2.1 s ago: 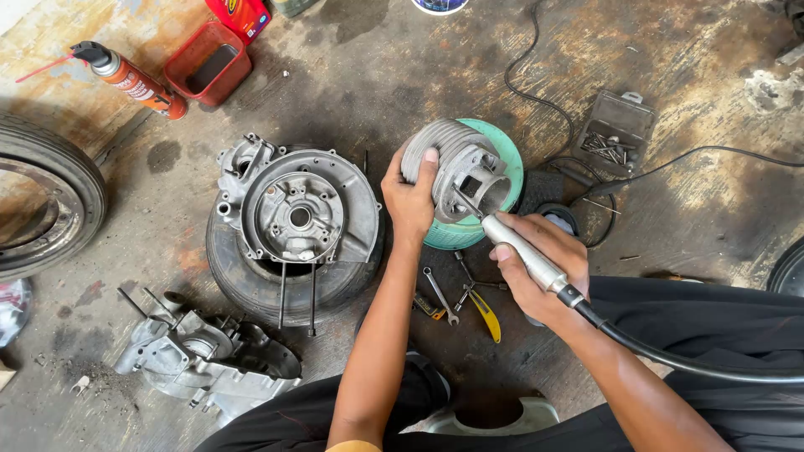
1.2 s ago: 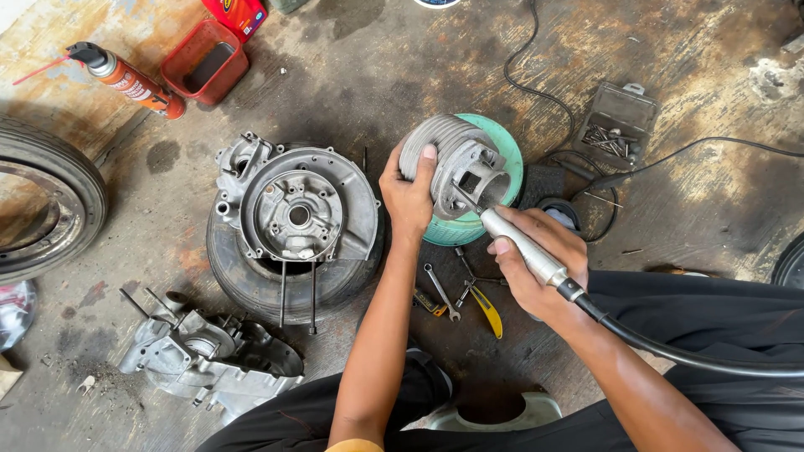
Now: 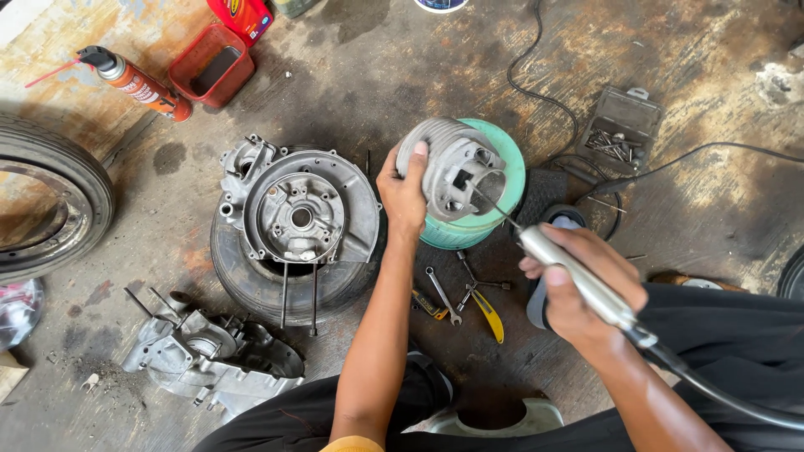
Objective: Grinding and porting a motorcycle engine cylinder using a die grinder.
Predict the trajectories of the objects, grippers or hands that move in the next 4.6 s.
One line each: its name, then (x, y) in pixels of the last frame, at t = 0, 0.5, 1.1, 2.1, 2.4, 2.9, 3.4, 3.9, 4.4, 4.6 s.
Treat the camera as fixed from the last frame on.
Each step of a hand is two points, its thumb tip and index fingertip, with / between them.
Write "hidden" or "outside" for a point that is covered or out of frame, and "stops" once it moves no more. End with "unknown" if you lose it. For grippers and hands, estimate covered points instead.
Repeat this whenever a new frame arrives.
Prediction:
finned aluminum engine cylinder: (451, 169) (448, 175) (458, 185) (458, 186) (457, 187) (456, 182) stops
silver flexible-shaft die grinder: (578, 277) (619, 286) (616, 287) (608, 286) (603, 286) (596, 287) (608, 256) (618, 248) (614, 259) (617, 257)
left hand: (425, 151)/(416, 139) (379, 157)/(417, 144) (398, 168)/(423, 141) (441, 154)/(437, 149) (441, 154)/(435, 148) (447, 154)/(434, 147) (437, 145)/(431, 151) stops
right hand: (548, 260)/(543, 226) (598, 279)/(591, 231) (598, 283)/(587, 235) (590, 284)/(580, 237) (586, 285)/(574, 238) (572, 277)/(570, 234) (585, 251)/(590, 211) (599, 242)/(599, 204) (595, 250)/(597, 211) (600, 248)/(603, 211)

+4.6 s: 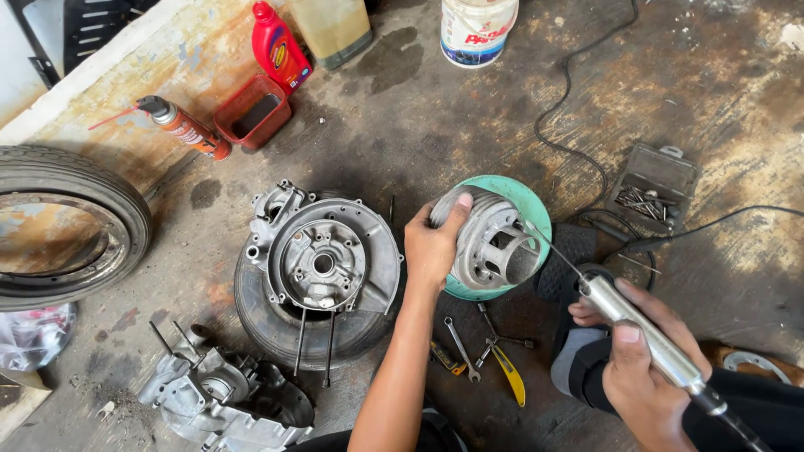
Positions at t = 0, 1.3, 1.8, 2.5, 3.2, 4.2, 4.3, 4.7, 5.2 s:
finned aluminum engine cylinder: (484, 236) (515, 246) (540, 266) (491, 240) (489, 237) (482, 242) stops
silver flexible-shaft die grinder: (642, 333) (644, 252) (646, 259) (612, 257) (567, 237) (560, 237) (561, 237) (564, 235) (576, 261)
left hand: (463, 202)/(452, 204) (451, 206)/(459, 216) (451, 231)/(488, 242) (433, 202)/(447, 211) (429, 211)/(444, 206) (462, 226)/(449, 214) (433, 199)/(435, 211) (426, 217)/(424, 199) (488, 278)/(461, 201)
right hand: (623, 322)/(627, 282) (635, 240)/(642, 209) (627, 245)/(642, 214) (591, 245)/(608, 217) (549, 230)/(563, 208) (547, 230)/(553, 210) (549, 230)/(555, 210) (552, 227)/(555, 208) (568, 254)/(575, 225)

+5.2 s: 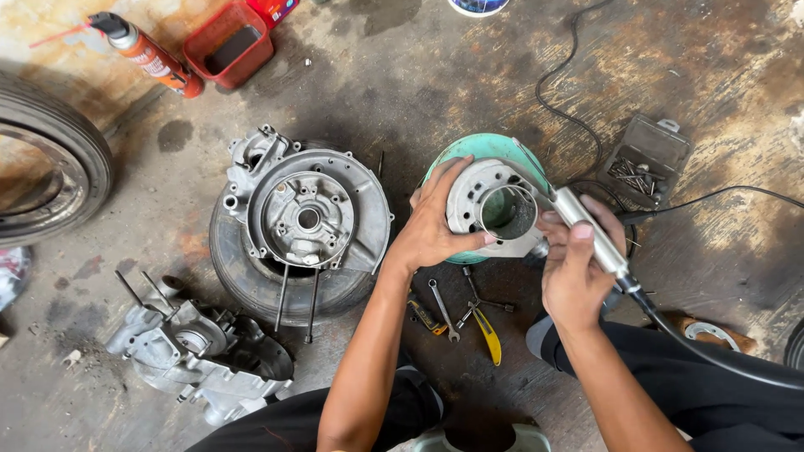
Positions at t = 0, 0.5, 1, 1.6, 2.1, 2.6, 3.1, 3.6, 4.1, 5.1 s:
finned aluminum engine cylinder: (495, 208) (500, 212) (500, 212) (497, 213) (475, 200) (474, 206) (458, 213) (454, 216) (450, 213) (447, 208)
silver flexible-shaft die grinder: (590, 231) (601, 253) (597, 260) (595, 261) (625, 276) (606, 315) (578, 316) (559, 328) (542, 325) (522, 318)
left hand: (493, 245)/(471, 161) (496, 252)/(491, 163) (493, 246)/(495, 166) (490, 242)/(497, 163) (462, 235)/(471, 155) (458, 235)/(466, 154) (434, 185)/(449, 161) (441, 196)/(432, 178) (436, 186)/(430, 172) (434, 184)/(426, 169)
right hand: (584, 223)/(593, 193) (604, 250)/(603, 226) (603, 253)/(598, 227) (604, 256)/(598, 231) (600, 269)/(622, 236) (571, 307)/(583, 265) (547, 303)/(552, 269) (526, 321)/(540, 285) (514, 317)/(525, 277) (498, 315)/(503, 276)

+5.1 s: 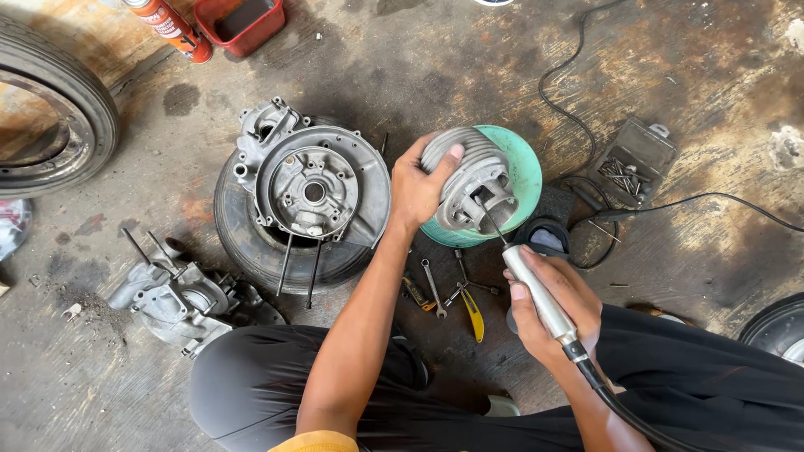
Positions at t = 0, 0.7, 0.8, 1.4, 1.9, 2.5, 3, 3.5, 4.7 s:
silver flexible-shaft die grinder: (540, 291) (530, 288) stops
right hand: (515, 288)/(525, 250) (511, 276)/(513, 247) (509, 276)/(511, 246) (506, 277)/(508, 247) stops

